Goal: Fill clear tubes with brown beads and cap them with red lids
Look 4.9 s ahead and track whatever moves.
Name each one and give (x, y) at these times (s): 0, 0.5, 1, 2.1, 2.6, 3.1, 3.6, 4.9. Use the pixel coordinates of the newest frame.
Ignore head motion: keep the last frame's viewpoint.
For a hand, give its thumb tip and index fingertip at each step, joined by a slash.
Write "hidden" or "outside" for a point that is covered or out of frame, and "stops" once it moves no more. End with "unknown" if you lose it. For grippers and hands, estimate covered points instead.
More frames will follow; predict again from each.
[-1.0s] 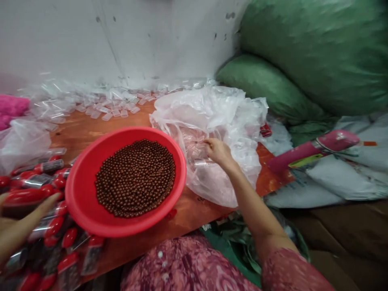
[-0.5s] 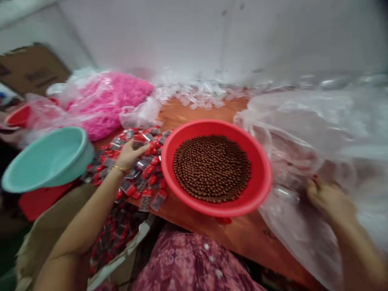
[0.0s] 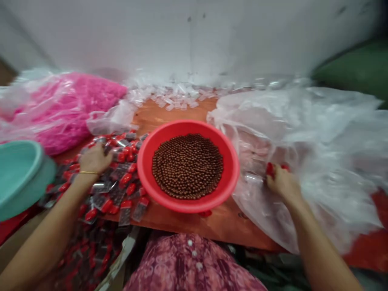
clear plastic tube: (253, 180) (253, 180) (259, 171) (196, 151) (202, 148) (196, 154) (184, 140) (195, 150)
red lid: (270, 169) (270, 169) (270, 169) (271, 169) (270, 168) (284, 168) hidden (221, 134)
left hand: (119, 150)/(109, 147) (190, 161)/(188, 158) (219, 172)/(222, 163) (196, 154)/(193, 155) (204, 156)/(204, 149) (199, 162)/(202, 155) (191, 147)/(189, 137) (197, 157)/(200, 148)

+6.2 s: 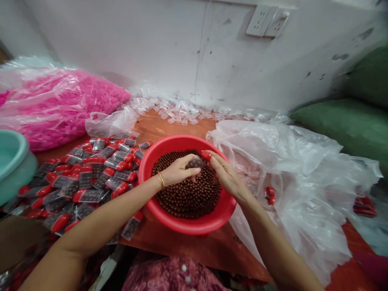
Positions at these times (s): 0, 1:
clear plastic tube: (195, 164) (190, 173)
red lid: (206, 155) (196, 172)
left hand: (205, 171)/(200, 168) (193, 183)/(192, 180)
right hand: (208, 160)/(200, 156) (201, 180)/(195, 161)

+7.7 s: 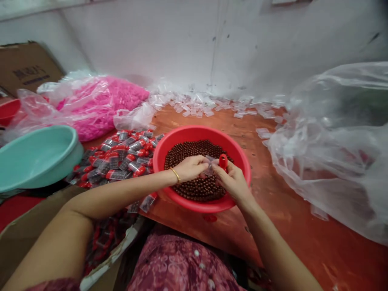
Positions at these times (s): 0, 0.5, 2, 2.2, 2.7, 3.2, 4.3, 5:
clear plastic tube: (209, 164) (188, 165) (206, 151) (205, 149) (201, 152) (199, 154) (204, 156) (204, 161)
red lid: (223, 162) (253, 159) (242, 160) (251, 161) (239, 159) (238, 157) (233, 152) (210, 157)
left hand: (207, 166)/(209, 169) (184, 169)/(187, 163) (218, 161)/(212, 155) (216, 158)/(210, 152) (212, 153)/(207, 153) (209, 154)/(204, 156) (211, 167)/(211, 160) (210, 170)/(210, 166)
right hand: (211, 162)/(211, 165) (241, 159)/(236, 155) (233, 160)/(228, 159) (240, 158)/(230, 159) (232, 158)/(225, 163) (231, 159)/(226, 161) (230, 160)/(223, 155) (215, 164)/(207, 151)

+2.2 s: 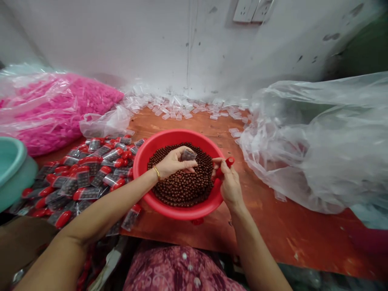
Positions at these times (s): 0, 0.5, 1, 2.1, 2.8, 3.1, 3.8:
clear plastic tube: (189, 155) (185, 159) (183, 160) (188, 163) (188, 167) (189, 173) (211, 213)
red lid: (230, 162) (220, 162) (219, 160) (214, 155) (194, 163) (193, 171) (219, 212)
left hand: (199, 164)/(193, 157) (196, 159)/(191, 159) (192, 160)/(188, 161) (196, 174)/(195, 165) (195, 176)/(195, 171) (191, 183)/(189, 180) (213, 222)/(211, 208)
right hand: (221, 161)/(212, 162) (214, 162)/(208, 166) (213, 163)/(209, 165) (212, 164)/(205, 159) (199, 170)/(190, 157) (199, 181)/(189, 163) (205, 183)/(194, 163)

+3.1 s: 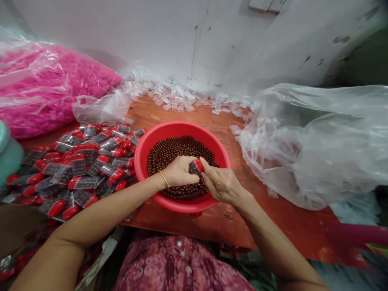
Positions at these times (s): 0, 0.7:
clear plastic tube: (194, 167) (213, 207)
red lid: (199, 166) (221, 207)
left hand: (195, 177)/(193, 174) (215, 216)/(213, 202)
right hand: (205, 176)/(198, 157) (214, 179)/(201, 158)

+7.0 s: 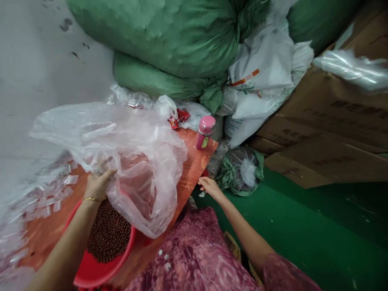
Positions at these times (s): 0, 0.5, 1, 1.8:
large translucent plastic bag: (124, 158) (104, 161) (115, 181) (112, 173)
left hand: (117, 168)/(112, 159) (35, 189)/(7, 183) (118, 238)/(118, 236) (121, 202)/(119, 203)
right hand: (199, 178)/(199, 179) (203, 153)/(206, 149) (172, 171)/(173, 171) (163, 160)/(172, 150)

